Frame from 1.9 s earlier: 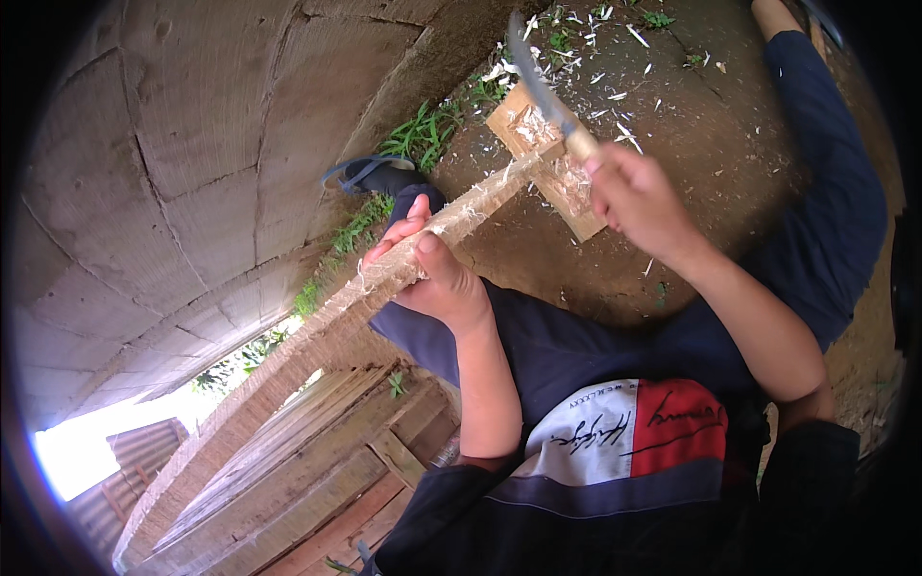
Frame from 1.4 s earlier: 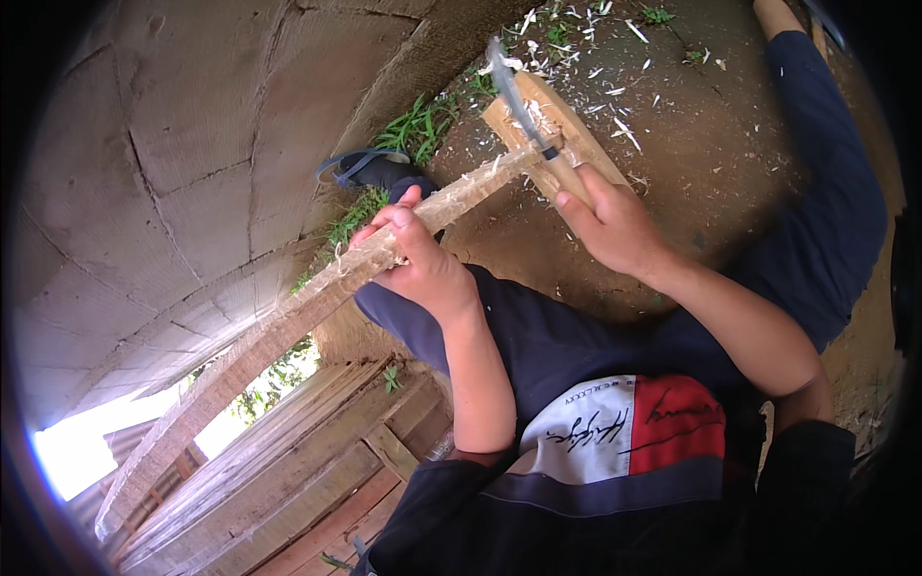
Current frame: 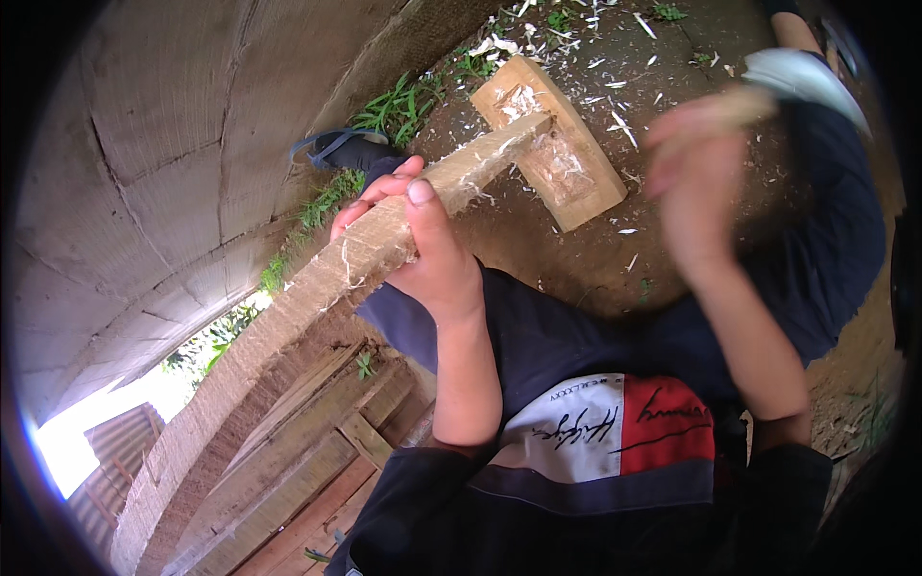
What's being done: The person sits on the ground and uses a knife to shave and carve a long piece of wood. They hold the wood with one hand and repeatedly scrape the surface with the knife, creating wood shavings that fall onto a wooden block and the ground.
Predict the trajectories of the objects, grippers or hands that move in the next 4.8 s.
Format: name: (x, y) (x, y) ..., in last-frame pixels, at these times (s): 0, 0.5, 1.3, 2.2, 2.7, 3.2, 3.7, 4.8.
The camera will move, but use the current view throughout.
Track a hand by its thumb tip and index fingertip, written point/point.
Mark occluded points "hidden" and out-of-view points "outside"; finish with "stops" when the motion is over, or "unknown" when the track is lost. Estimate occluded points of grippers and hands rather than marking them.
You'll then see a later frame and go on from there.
long wooden stick: (339, 275) (332, 274) (333, 261) (357, 291) (344, 306) (335, 307) (334, 302) (327, 303)
curved knife with wooden handle: (778, 89) (557, 140) (551, 154) (499, 189) (528, 167) (484, 206) (519, 169) (599, 60)
left hand: (418, 184)/(358, 199) (398, 183)/(352, 198) (398, 171)/(357, 187) (387, 243)/(345, 232) (349, 278)/(368, 241) (351, 256)/(360, 237) (361, 246)/(351, 242) (359, 239)/(346, 242)
right hand: (670, 133)/(670, 113) (575, 162)/(580, 181) (575, 186)/(589, 189) (536, 214)/(561, 213) (541, 205)/(570, 200) (526, 229)/(557, 216) (529, 218)/(557, 209) (576, 141)/(554, 145)

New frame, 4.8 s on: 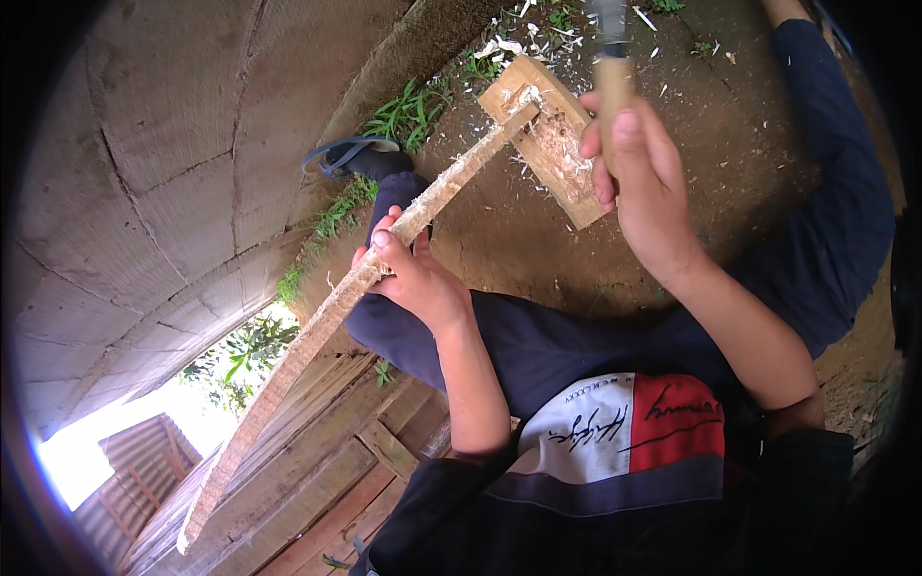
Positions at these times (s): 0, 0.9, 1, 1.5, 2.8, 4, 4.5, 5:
long wooden stick: (343, 301) (339, 294) (342, 293) (341, 293) (347, 291) (345, 293) (348, 293) (361, 294)
curved knife with wooden handle: (612, 50) (517, 176) (483, 206) (530, 158) (532, 160) (563, 149) (497, 187) (486, 211)
left hand: (376, 235)/(362, 240) (370, 233)/(371, 232) (371, 232)/(367, 235) (374, 232)/(364, 234) (365, 240)/(383, 221) (365, 242)/(381, 226) (368, 243)/(371, 233) (393, 239)/(367, 234)
right hand: (594, 132)/(572, 137) (545, 216)/(565, 205) (536, 235)/(555, 217) (552, 201)/(571, 192) (562, 194)/(580, 184) (575, 192)/(591, 191) (535, 227)/(555, 211) (526, 246)/(548, 230)

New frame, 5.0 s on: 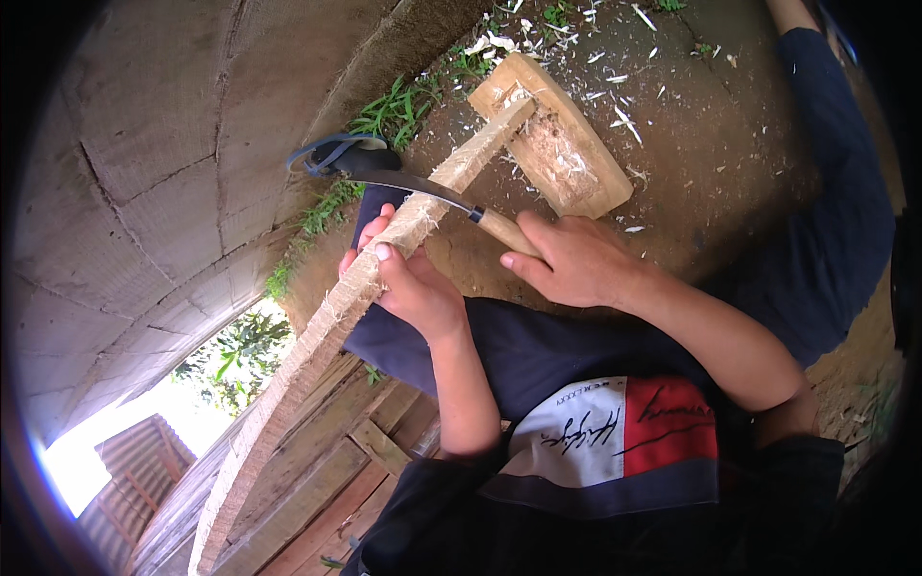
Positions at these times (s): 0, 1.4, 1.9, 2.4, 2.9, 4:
long wooden stick: (346, 305) (365, 298) (350, 303) (350, 277) (358, 261) (426, 391)
curved knife with wooden handle: (474, 213) (534, 197) (562, 168) (563, 165) (559, 159) hidden
black smartphone: hidden (804, 444) (804, 444) (804, 444) (798, 439) (847, 406)
left hand: (378, 247)/(351, 241) (409, 240)/(376, 220) (397, 227)/(371, 215) (362, 224)/(368, 206) (352, 216)/(358, 200) (653, 121)/(647, 89)
right hand: (516, 253)/(538, 234) (566, 242)/(561, 205) (582, 197)/(582, 177) (584, 226)/(580, 199) (805, 388)/(794, 410) (838, 391)/(840, 386)

